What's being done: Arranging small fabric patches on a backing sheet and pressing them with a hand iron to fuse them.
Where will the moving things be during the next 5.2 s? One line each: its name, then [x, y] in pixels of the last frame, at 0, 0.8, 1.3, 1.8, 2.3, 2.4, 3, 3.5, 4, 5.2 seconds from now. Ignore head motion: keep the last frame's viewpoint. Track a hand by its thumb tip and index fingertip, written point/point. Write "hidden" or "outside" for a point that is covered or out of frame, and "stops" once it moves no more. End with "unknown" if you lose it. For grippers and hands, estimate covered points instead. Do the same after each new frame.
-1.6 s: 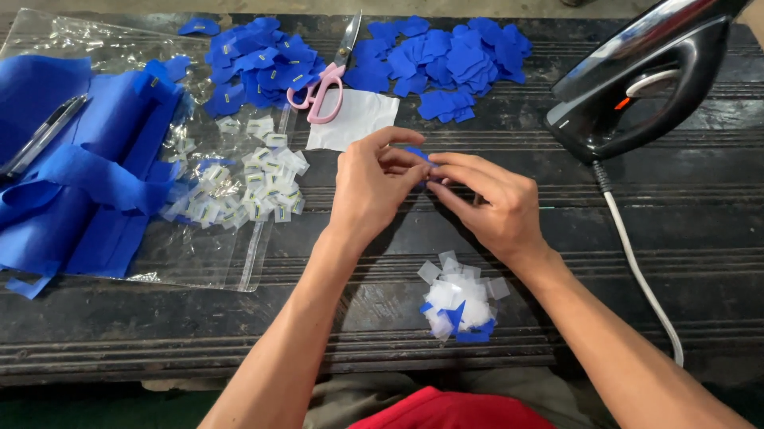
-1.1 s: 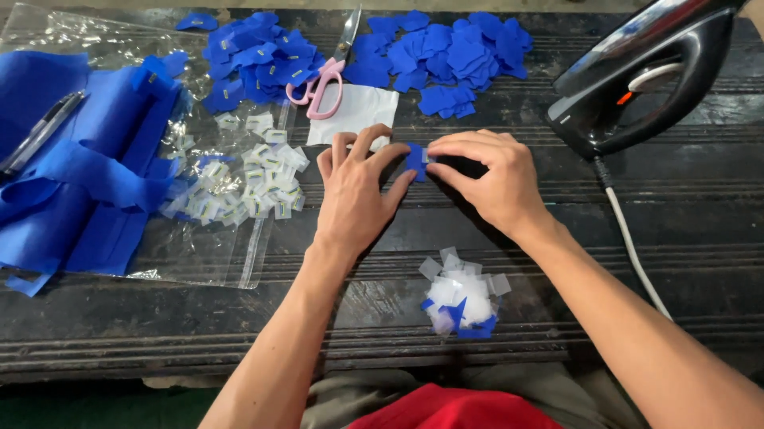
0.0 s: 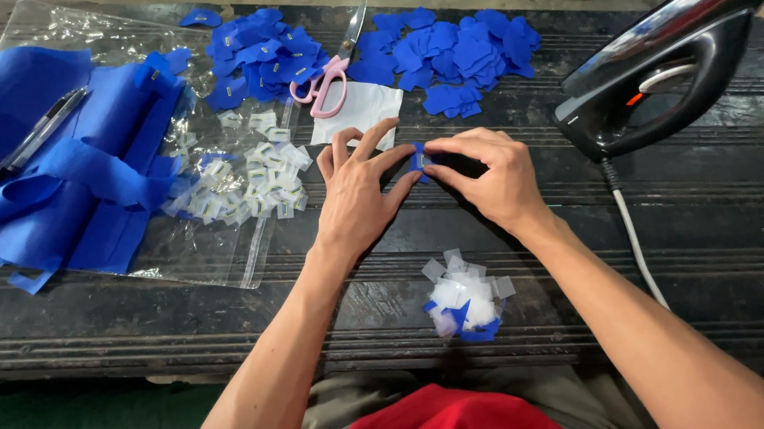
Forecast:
white pressing sheet: [357, 114] [357, 114] [357, 114] [357, 114] [357, 114] [357, 114] [357, 114] [357, 114] [360, 113] [421, 133]
left hand: [417, 175]/[412, 153] [416, 174]/[411, 151] [416, 175]/[411, 152] [414, 174]/[411, 152] [414, 175]/[411, 152] [414, 173]/[411, 152] [414, 174]/[411, 152] [382, 162]/[375, 105] [360, 146]/[375, 101] [432, 171]/[441, 144]
right hand: [425, 165]/[424, 146] [429, 167]/[426, 148] [428, 167]/[425, 147] [428, 167]/[425, 146] [433, 162]/[433, 140] [432, 169]/[435, 149] [435, 165]/[435, 156] [436, 166]/[437, 157] [436, 167]/[435, 157] [477, 128]/[450, 133]

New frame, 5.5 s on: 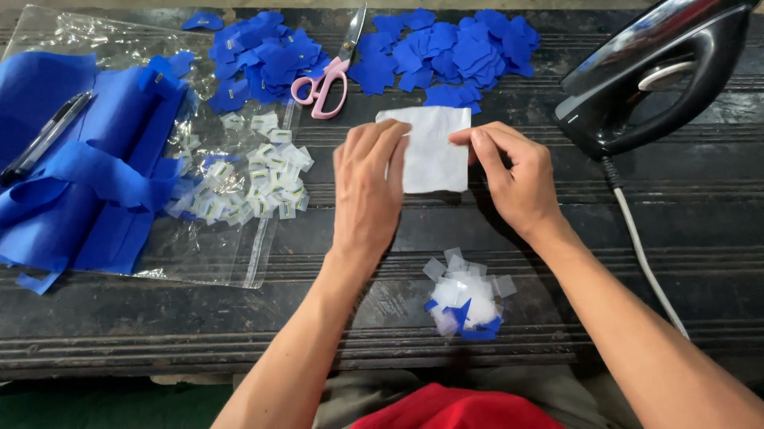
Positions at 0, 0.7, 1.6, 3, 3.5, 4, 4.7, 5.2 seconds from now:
black hand iron: [652, 79] [652, 79] [652, 79] [652, 79] [652, 79] [652, 79] [640, 53] [567, 125]
left hand: [406, 139]/[410, 127] [401, 160]/[396, 148] [442, 188]/[423, 149] [431, 187]/[410, 142] stops
right hand: [475, 128]/[451, 134] [447, 160]/[453, 148] [442, 165]/[452, 148] [449, 165]/[454, 145] [451, 165]/[455, 147] [599, 119]/[621, 129] [673, 56]/[683, 70] [549, 79]/[587, 83]

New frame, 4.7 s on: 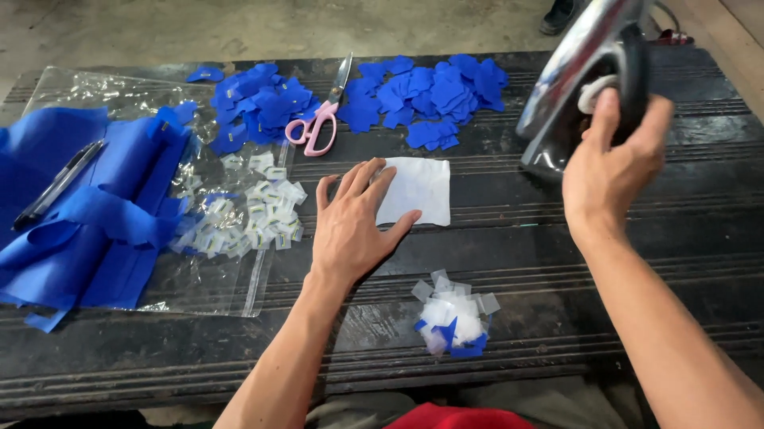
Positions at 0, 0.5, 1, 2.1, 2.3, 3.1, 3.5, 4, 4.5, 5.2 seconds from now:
black hand iron: [587, 93] [532, 155] [505, 183] [500, 182] [501, 184] [499, 184] [498, 181] [495, 186] [502, 189] [569, 92]
right hand: [613, 95]/[625, 106] [512, 117]/[546, 119] [483, 175]/[511, 150] [482, 179]/[504, 142] [483, 184]/[501, 150] [485, 181]/[507, 143] [481, 179]/[504, 142] [480, 184]/[500, 147] [490, 184]/[510, 148] [613, 68]/[616, 85]

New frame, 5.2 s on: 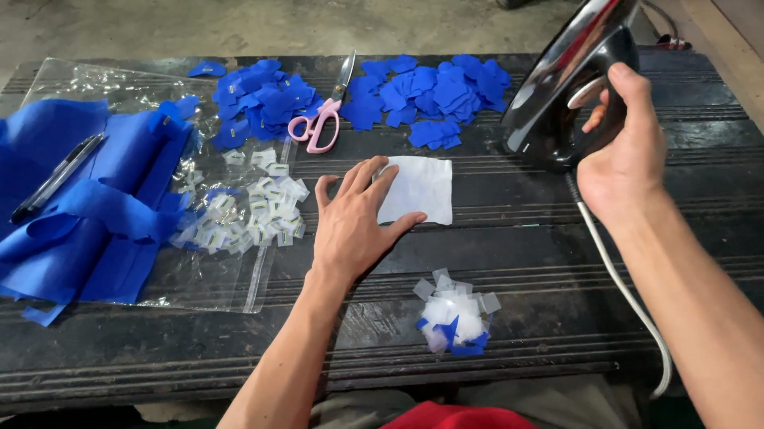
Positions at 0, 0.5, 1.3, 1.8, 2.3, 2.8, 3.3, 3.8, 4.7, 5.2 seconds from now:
white pressing sheet: [413, 189] [410, 190] [415, 185] [412, 187] [410, 182] [404, 176] [383, 158] [362, 154] [351, 151] [351, 151]
black hand iron: [573, 93] [591, 98] stops
left hand: [423, 214]/[395, 170] [422, 214]/[393, 170] [421, 216]/[408, 185] [425, 225]/[407, 188] [414, 208]/[406, 194] [408, 197]/[400, 193] [374, 185]/[383, 173] [376, 192]/[359, 161] [410, 205]/[403, 177] [409, 207]/[404, 179]
right hand: [618, 70]/[620, 87] [630, 88]/[620, 113] [427, 202]/[432, 178] [440, 206]/[428, 187] [463, 177]/[454, 170] [454, 183]/[439, 176] [440, 196]/[425, 192] [442, 195]/[426, 191] [418, 191]/[416, 178] [414, 195]/[414, 179]

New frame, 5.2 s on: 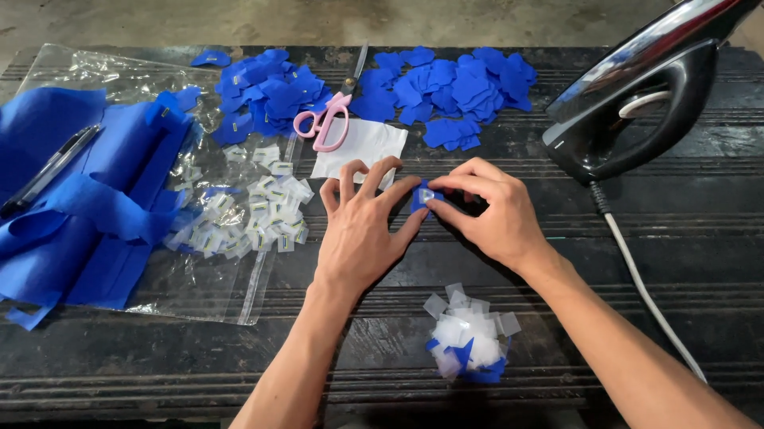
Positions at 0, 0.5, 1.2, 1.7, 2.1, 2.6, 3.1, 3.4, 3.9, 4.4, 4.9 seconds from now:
small translucent transfer label: [427, 195] [429, 198] [445, 288] stops
left hand: [422, 215]/[417, 184] [422, 216]/[417, 183] [421, 214]/[416, 184] [421, 212]/[415, 186] [421, 200]/[405, 153] [427, 193]/[404, 152] [426, 196]/[410, 154] [431, 205]/[418, 160] [427, 198]/[405, 156] [421, 195]/[407, 156] [419, 194]/[403, 157]
right hand: [429, 202]/[428, 185] [437, 195]/[433, 189] [451, 285]/[449, 273] [431, 201]/[430, 185] [429, 189]/[426, 178] [432, 191]/[429, 178] [431, 193]/[433, 163] [432, 194]/[434, 161] [433, 197]/[436, 166] stops

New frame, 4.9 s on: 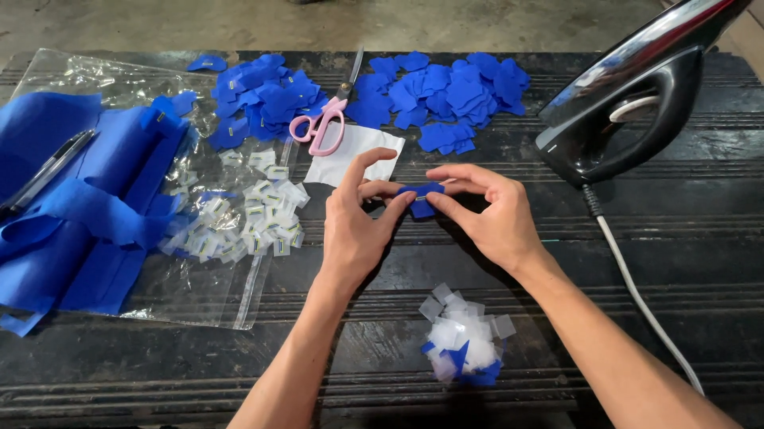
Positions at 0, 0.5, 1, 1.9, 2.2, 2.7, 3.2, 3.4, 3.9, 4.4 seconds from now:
blue fabric patch: [421, 198] [420, 197] [403, 177] [226, 128] [231, 126] [227, 134] stops
blue fabric patch: hidden hidden hidden hidden hidden hidden [434, 139] [426, 148] [432, 194] [432, 202]
left hand: [412, 197]/[396, 160] [417, 202]/[402, 161] [394, 179]/[389, 170] [228, 130]/[214, 125] [235, 135]/[233, 141] [330, 151]/[336, 139] [415, 180]/[428, 153] [414, 176]/[419, 171] [416, 212]/[432, 199] [420, 223]/[440, 207]
right hand: [425, 198]/[426, 171] [424, 203]/[425, 170] [434, 184]/[426, 169] [438, 185]/[428, 177] [440, 185]/[428, 177] [434, 180]/[432, 155] [436, 185]/[445, 153] [446, 184]/[447, 152] [481, 178]/[451, 168] [459, 172]/[455, 146]

